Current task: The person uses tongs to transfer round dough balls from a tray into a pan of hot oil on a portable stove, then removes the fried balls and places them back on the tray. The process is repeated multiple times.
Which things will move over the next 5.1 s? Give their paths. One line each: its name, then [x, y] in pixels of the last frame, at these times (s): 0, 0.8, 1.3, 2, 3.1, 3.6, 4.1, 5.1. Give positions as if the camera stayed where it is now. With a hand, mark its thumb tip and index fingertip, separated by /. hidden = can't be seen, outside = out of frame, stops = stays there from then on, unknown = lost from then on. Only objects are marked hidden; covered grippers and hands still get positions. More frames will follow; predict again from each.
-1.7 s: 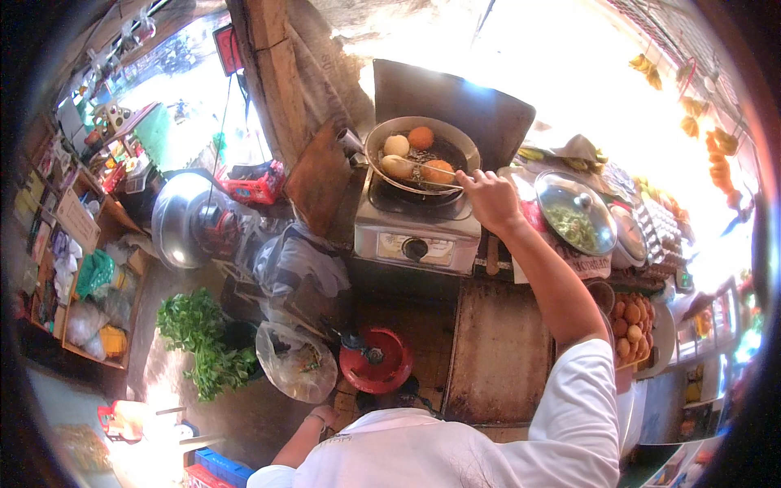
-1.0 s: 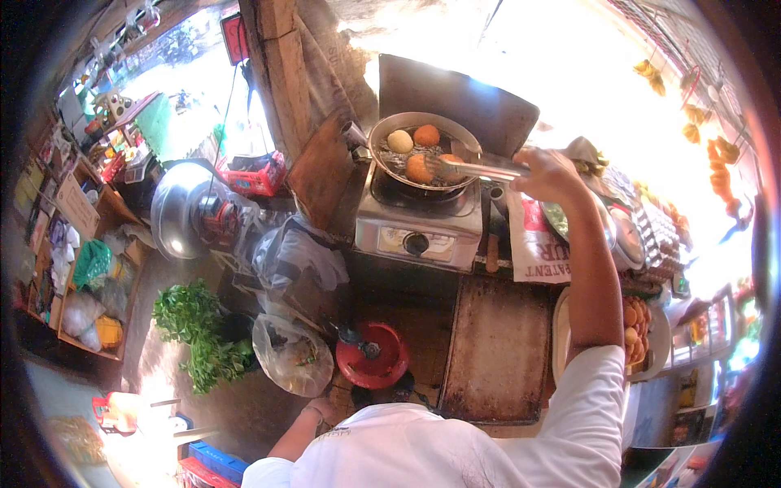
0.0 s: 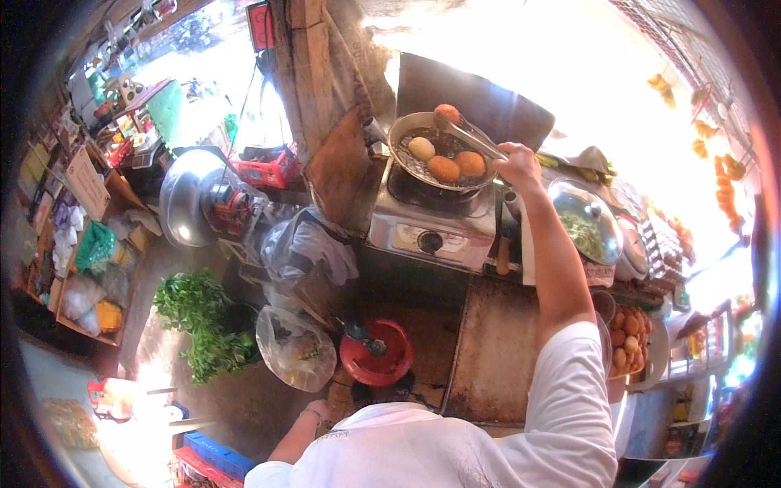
metal tongs: [473, 139] [501, 179] [531, 216] [597, 354] [446, 157] [456, 153] [483, 154] [513, 367]
golden-brown dough ball: [447, 117] [466, 149] [501, 172] hidden [592, 343] stops
left hand: [336, 411]/[329, 409] [333, 396]/[326, 391] [331, 388]/[326, 387] [329, 384]/[327, 381] [330, 407]/[323, 406] [329, 403]/[322, 402] [327, 400]/[319, 398] [327, 390]/[321, 386]
right hand: [497, 161]/[498, 146] [529, 208]/[529, 188] [548, 258]/[552, 241] [593, 389]/[606, 380] [472, 189]/[474, 179] [485, 172]/[493, 170] [507, 180]/[516, 165] [499, 399]/[521, 391]

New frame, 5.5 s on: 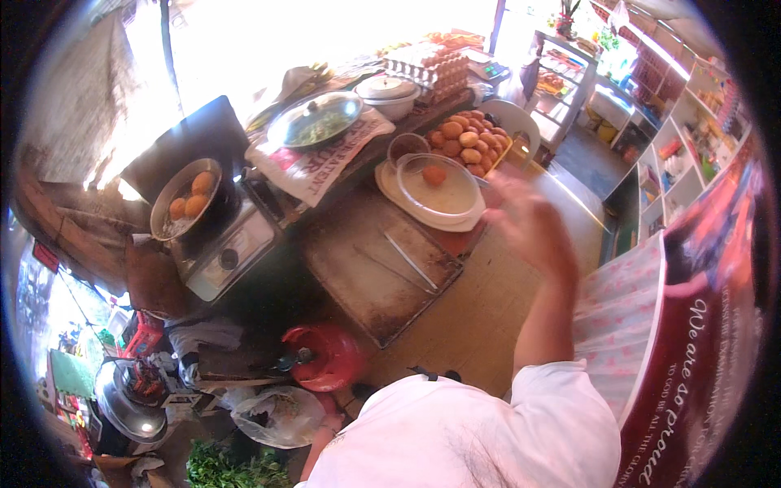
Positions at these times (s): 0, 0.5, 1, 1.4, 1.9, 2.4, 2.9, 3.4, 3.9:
left hand: [347, 412]/[342, 413] [403, 395]/[397, 396] [395, 390]/[387, 390] [398, 363]/[394, 367] [398, 366]/[393, 371] [442, 338]/[436, 343] [442, 342]/[437, 345] [424, 294]/[399, 301] [424, 280]/[419, 290]
right hand: [488, 217]/[497, 175] [525, 332]/[528, 326] [521, 344]/[525, 347] [513, 319]/[517, 321] [504, 301]/[504, 295] [504, 263]/[506, 263] [503, 267]/[499, 265] [495, 274]/[483, 271] [512, 285]/[502, 285]

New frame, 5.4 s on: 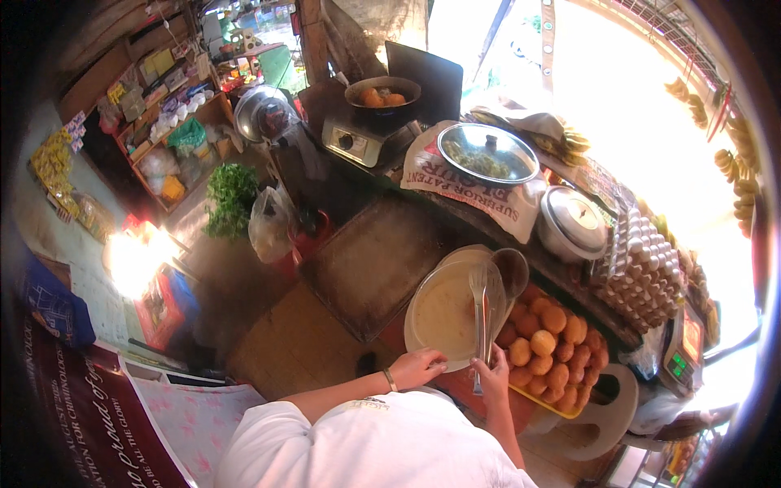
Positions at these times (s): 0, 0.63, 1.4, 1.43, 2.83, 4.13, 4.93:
metal tongs: [481, 320] [494, 316] [478, 332] [478, 331] [587, 397] [593, 394] [597, 386]
golden-brown dough ball: [481, 306] [481, 306] [481, 306] [481, 306] [599, 369] [591, 381] [587, 384]
left hand: [445, 368]/[444, 360] [424, 352]/[428, 342] [415, 366]/[424, 355] [415, 366]/[424, 355] unknown
right hand: [473, 360]/[487, 343] [471, 354]/[493, 344] [464, 374]/[490, 360] [465, 372]/[490, 358] [564, 427]/[579, 422] [576, 419]/[594, 415] [589, 415]/[596, 409]

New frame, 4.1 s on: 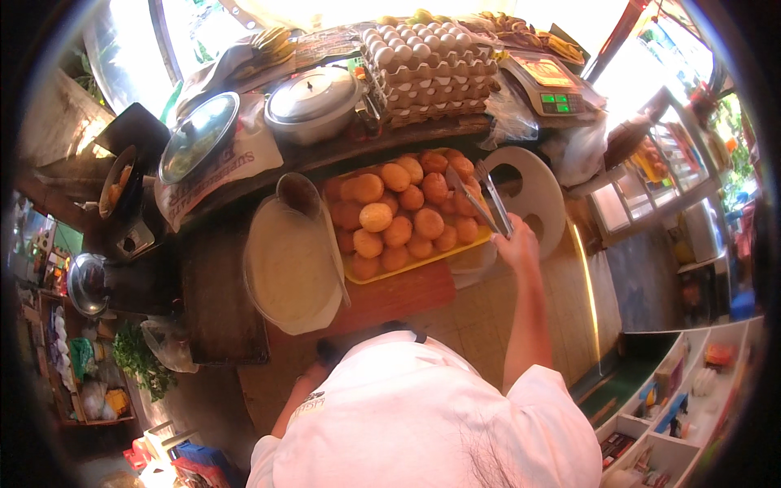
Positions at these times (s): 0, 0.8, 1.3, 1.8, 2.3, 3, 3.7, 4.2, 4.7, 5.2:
metal tongs: [483, 204] [484, 192] [493, 196] [497, 214] [491, 228] [493, 228] [338, 286] [307, 284] stops
right hand: [494, 237]/[510, 216] [506, 221]/[509, 208] [506, 224]/[509, 208] [511, 246]/[519, 222] [509, 264]/[521, 236] [512, 263]/[518, 242] [371, 301]/[362, 277] [334, 298]/[320, 276] [464, 227]/[463, 220] [475, 217]/[474, 209]

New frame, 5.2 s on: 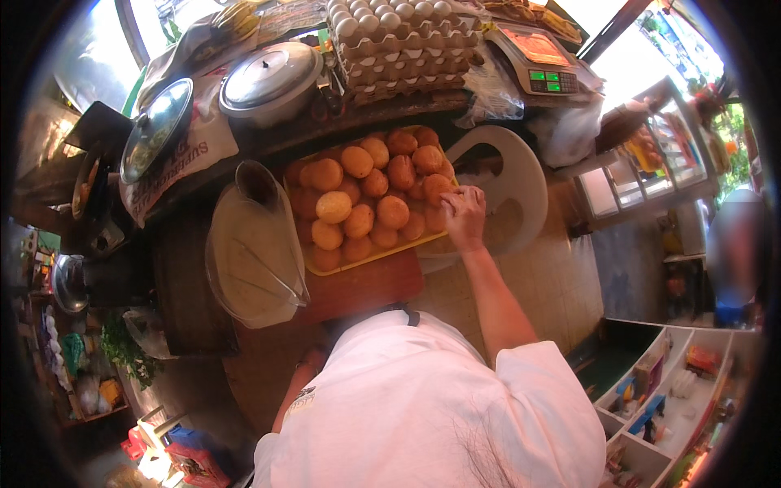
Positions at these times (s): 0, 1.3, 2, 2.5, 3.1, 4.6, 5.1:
metal tongs: [271, 273] [271, 273] [271, 273] [271, 273] [252, 264] [415, 242] [455, 228]
right hand: [446, 203]/[445, 195] [518, 305]/[520, 313] [463, 279]/[466, 277] [412, 319]/[422, 319] [282, 285]/[274, 263] [424, 283]/[440, 259] [461, 270]/[483, 243]

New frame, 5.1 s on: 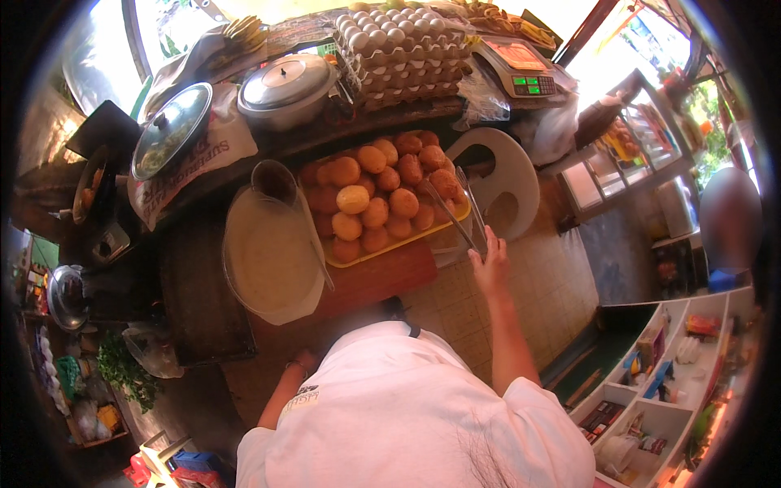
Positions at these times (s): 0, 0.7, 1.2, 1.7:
metal tongs: [461, 216] [449, 220] [456, 216] [447, 183]
golden-brown dough ball: [443, 184] [432, 190] stops
right hand: [470, 253]/[488, 226] [462, 255]/[473, 234] [464, 248]/[481, 228] [450, 212]/[464, 199]

